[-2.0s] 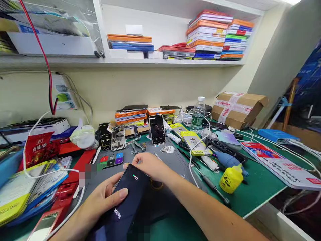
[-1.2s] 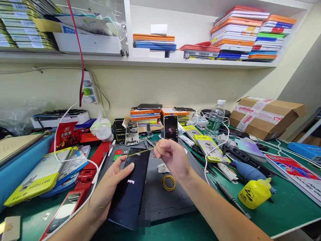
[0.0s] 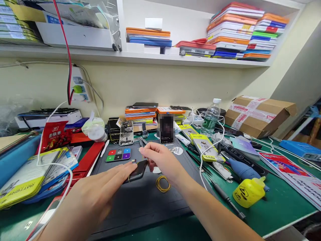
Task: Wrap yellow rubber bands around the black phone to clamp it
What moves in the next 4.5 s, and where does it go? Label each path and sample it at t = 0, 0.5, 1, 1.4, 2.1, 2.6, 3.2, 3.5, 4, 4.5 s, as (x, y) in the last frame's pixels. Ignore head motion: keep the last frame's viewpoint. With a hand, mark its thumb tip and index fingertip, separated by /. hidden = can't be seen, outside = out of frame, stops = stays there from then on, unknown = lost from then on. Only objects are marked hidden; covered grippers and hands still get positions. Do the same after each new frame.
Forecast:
black smartphone: (131, 174) (117, 162) (114, 169) (130, 172) (124, 168) (119, 165) (113, 160) (110, 158) (106, 166) (103, 166)
yellow rubber band: (129, 177) (116, 163) (122, 157) (137, 162) (123, 168) (118, 161) (114, 154) (112, 151) (100, 143) (96, 142)
left hand: (112, 184)/(135, 167) (121, 169)/(122, 148) (123, 169)/(115, 150) (115, 180)/(133, 163) (113, 175)/(128, 161) (108, 175)/(124, 161) (109, 174)/(123, 160) (111, 162)/(111, 149) (109, 153)/(107, 142) (107, 151)/(105, 140)
right hand: (138, 147)/(146, 156) (119, 184)/(126, 184) (147, 146)/(153, 152) (140, 147)/(136, 152) (124, 174)/(132, 163) (127, 163)/(126, 165) (128, 162)/(126, 161) (146, 144)/(144, 147) (135, 160)/(135, 160) (135, 160)/(135, 160)

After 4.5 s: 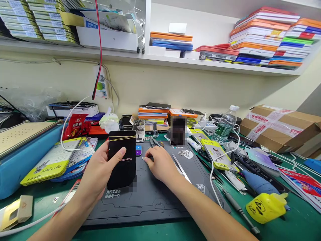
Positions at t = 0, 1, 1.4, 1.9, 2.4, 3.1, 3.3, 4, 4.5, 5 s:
black smartphone: (122, 159) (108, 192) (124, 198) (129, 193) stops
yellow rubber band: (122, 137) (134, 171) (150, 191) (151, 189) stops
small SIM card tray: (143, 158) hidden hidden (150, 151) (149, 153) (146, 154) (146, 155) (141, 157) (146, 155) (146, 154)
left hand: (127, 146)/(124, 136) (126, 178)/(134, 158) (138, 195)/(148, 174) (142, 193)/(150, 175) (141, 193)/(150, 174) (139, 157)/(146, 152) (141, 158)/(146, 156) (140, 157)/(146, 154) (144, 158)/(148, 149) (144, 155)/(142, 154)
right hand: (147, 158)/(147, 158) (146, 159)/(147, 156) (145, 159)/(144, 157) (150, 153)/(152, 153) (150, 158)/(150, 156) (147, 156)/(148, 157) (146, 154)/(147, 158) (146, 154)/(146, 156) (148, 153)/(149, 150) (146, 157)/(149, 149)

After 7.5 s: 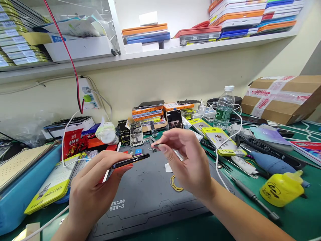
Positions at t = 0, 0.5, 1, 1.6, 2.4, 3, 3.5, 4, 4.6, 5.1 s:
black smartphone: (128, 163) (130, 164) (130, 162) (130, 162) (131, 164) (124, 160) (143, 177) (129, 170) (114, 169) (113, 167)
yellow rubber band: hidden hidden hidden hidden hidden hidden hidden (119, 194) (105, 196) (105, 193)
yellow rubber band: (177, 183) (177, 183) (177, 183) (177, 183) (177, 183) (177, 183) (177, 183) (177, 183) (177, 181) (174, 172)
small SIM card tray: (153, 145) (148, 154) (145, 156) hidden hidden hidden hidden hidden hidden hidden
left hand: (125, 163)/(129, 159) (124, 165)/(131, 159) (127, 165)/(134, 157) (129, 163)/(132, 157) (133, 166)/(137, 160) (116, 143)/(112, 141) (144, 163)/(143, 155) (132, 155)/(136, 155) (121, 150)/(128, 151) (119, 150)/(125, 149)
right hand: (163, 149)/(165, 138) (155, 160)/(155, 152) (152, 158)/(147, 151) (150, 158)/(147, 154) (145, 157)/(146, 157) (141, 155)/(138, 158) (150, 154)/(156, 142) (172, 176)/(173, 170) (177, 180)/(176, 175) (171, 171)/(173, 172)

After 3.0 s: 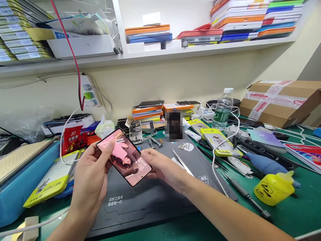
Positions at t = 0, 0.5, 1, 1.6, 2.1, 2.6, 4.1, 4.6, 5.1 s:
black smartphone: (124, 157) (142, 174) (128, 167) (114, 165) (113, 163) (100, 166) (134, 177) (135, 180) (162, 172)
yellow rubber band: hidden hidden (119, 189) (106, 190) (106, 188) (94, 186) (129, 199) (129, 203) hidden
yellow rubber band: (174, 181) (174, 181) (174, 181) (173, 180) (169, 171) (161, 164) hidden (150, 140) (161, 161)
left hand: (117, 140)/(112, 138) (143, 160)/(143, 153) (132, 152)/(136, 152) (122, 147)/(128, 148) (119, 147)/(125, 147) (117, 153)/(115, 149) (142, 155)/(137, 141) (141, 155)/(139, 141) (143, 187)/(164, 168)
right hand: (141, 152)/(138, 156) (150, 152)/(155, 141) (170, 174)/(172, 168) (175, 178)/(174, 173) (169, 169)/(171, 170) (155, 154)/(159, 156) (152, 145)/(161, 156) (169, 136)/(180, 147) (156, 146)/(167, 152)

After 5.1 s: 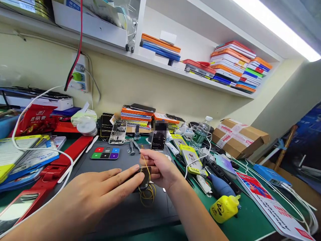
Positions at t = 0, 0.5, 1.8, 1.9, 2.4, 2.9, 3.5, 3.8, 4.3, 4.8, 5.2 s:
black smartphone: (140, 179) (116, 171) (113, 161) (113, 155) (100, 182) (105, 183) (117, 170) (112, 167) (114, 171) (124, 164) (121, 161)
yellow rubber band: hidden hidden hidden hidden (88, 217) (92, 219) (99, 209) (102, 204) (106, 196) hidden hidden
yellow rubber band: (146, 167) (134, 145) (117, 162) (116, 156) (127, 143) (132, 143) (128, 160) (127, 149) (127, 150) (136, 153) (132, 150)
left hand: (115, 192)/(145, 175) (120, 165)/(117, 142) (115, 168)/(126, 149) (117, 159)/(118, 140) (117, 157)/(115, 141) (124, 161)/(116, 143) (118, 168)/(122, 151) (119, 163)/(114, 146) (124, 163)/(116, 144) (110, 169)/(137, 156) (108, 168)/(128, 154)
right hand: (140, 150)/(148, 159) (150, 143)/(156, 157) (114, 177)/(117, 175) (122, 170)/(123, 169) (155, 149)/(149, 152) (162, 144)/(159, 149) (144, 146)/(144, 151) (153, 140)/(152, 151) (147, 146)/(153, 150) (138, 153)/(137, 153) (128, 154)/(130, 159)

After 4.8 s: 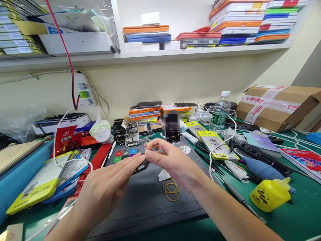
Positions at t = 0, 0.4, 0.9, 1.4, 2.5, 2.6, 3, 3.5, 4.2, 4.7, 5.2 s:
black smartphone: (138, 165) (137, 162) (130, 173) (121, 190) (126, 193) (126, 193) (125, 188) (123, 165) (126, 168) (128, 167) (140, 168)
yellow rubber band: hidden hidden hidden (112, 221) (120, 229) (120, 229) (121, 223) (127, 188) (128, 194) (130, 194) (145, 191)
yellow rubber band: (145, 153) (141, 150) (136, 147) (132, 144) (137, 147) (137, 147) (134, 145) (113, 137) (121, 138) (123, 136) (131, 134)
left hand: (127, 171)/(145, 155) (127, 170)/(141, 155) (130, 167)/(137, 156) (132, 158)/(131, 144) (138, 164)/(137, 148) (138, 165)/(136, 147) (137, 163)/(134, 149) (119, 148)/(115, 135) (125, 151)/(124, 142) (113, 146)/(129, 150) (114, 150)/(131, 145)
right hand: (145, 152)/(148, 151) (138, 155)/(143, 159) (139, 158)/(136, 155) (151, 146)/(143, 133) (156, 147)/(147, 140) (156, 147)/(146, 140) (153, 147)/(145, 137) (137, 152)/(108, 177) (140, 150)/(107, 181) (140, 150)/(110, 181) (150, 148)/(116, 185)

